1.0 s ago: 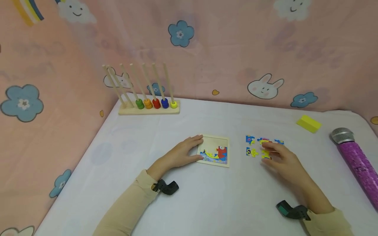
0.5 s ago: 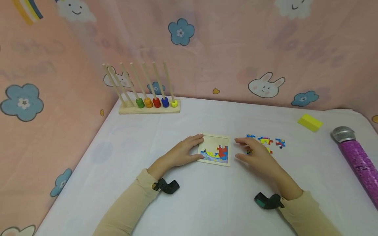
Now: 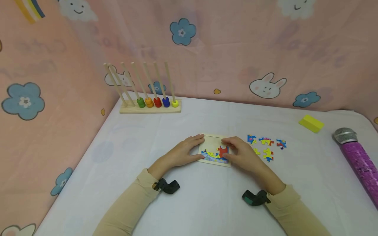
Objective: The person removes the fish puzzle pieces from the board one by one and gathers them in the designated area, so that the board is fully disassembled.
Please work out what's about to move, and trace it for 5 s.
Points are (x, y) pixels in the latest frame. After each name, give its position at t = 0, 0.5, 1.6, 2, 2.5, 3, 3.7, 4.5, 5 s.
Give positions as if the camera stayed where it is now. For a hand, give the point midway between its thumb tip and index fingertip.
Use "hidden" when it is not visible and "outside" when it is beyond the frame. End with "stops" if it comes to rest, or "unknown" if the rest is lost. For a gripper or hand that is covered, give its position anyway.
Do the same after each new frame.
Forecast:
red fish puzzle piece: (223, 150) (223, 150) (224, 150) (223, 149) (224, 149) (237, 147) (278, 153) (283, 157) (283, 157)
right hand: (227, 147) (226, 151) (227, 150) (227, 149) (228, 149) (241, 146) (282, 152) (286, 157) (287, 156)

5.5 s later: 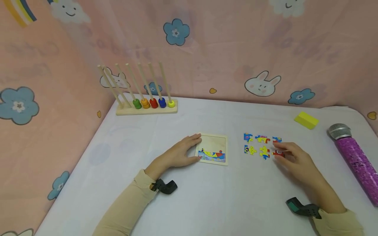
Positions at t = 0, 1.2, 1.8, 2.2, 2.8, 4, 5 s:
blue corner puzzle piece with yellow tip: (203, 155) (203, 155) (202, 154) (202, 154) (202, 153) (232, 156) (248, 164)
right hand: (277, 149) (215, 150) (208, 152) (207, 153) (208, 153) (237, 155) (253, 163)

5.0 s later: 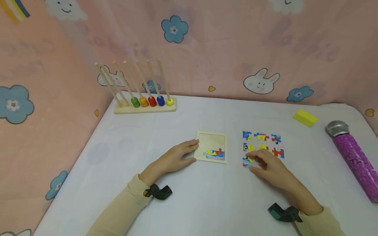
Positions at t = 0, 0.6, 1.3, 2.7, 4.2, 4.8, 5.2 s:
right hand: (252, 161) (251, 159) (227, 155) (214, 154) (214, 154) (214, 154) (219, 150)

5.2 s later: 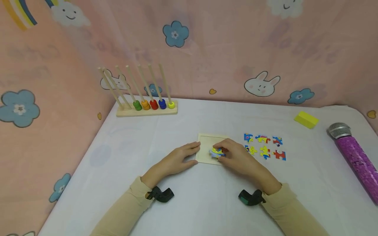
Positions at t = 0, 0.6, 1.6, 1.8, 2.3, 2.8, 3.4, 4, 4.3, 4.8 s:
yellow and blue edge puzzle piece: (217, 153) (252, 158) (267, 166) stops
right hand: (220, 152) (255, 159) (269, 168) (269, 168) (272, 163) (256, 161) (229, 153) (225, 156) stops

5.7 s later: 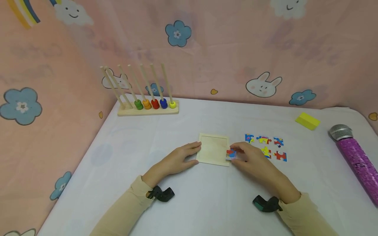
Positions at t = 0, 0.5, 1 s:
red and blue corner puzzle piece: (231, 155) (265, 162) hidden
right hand: (236, 153) (269, 160) unknown

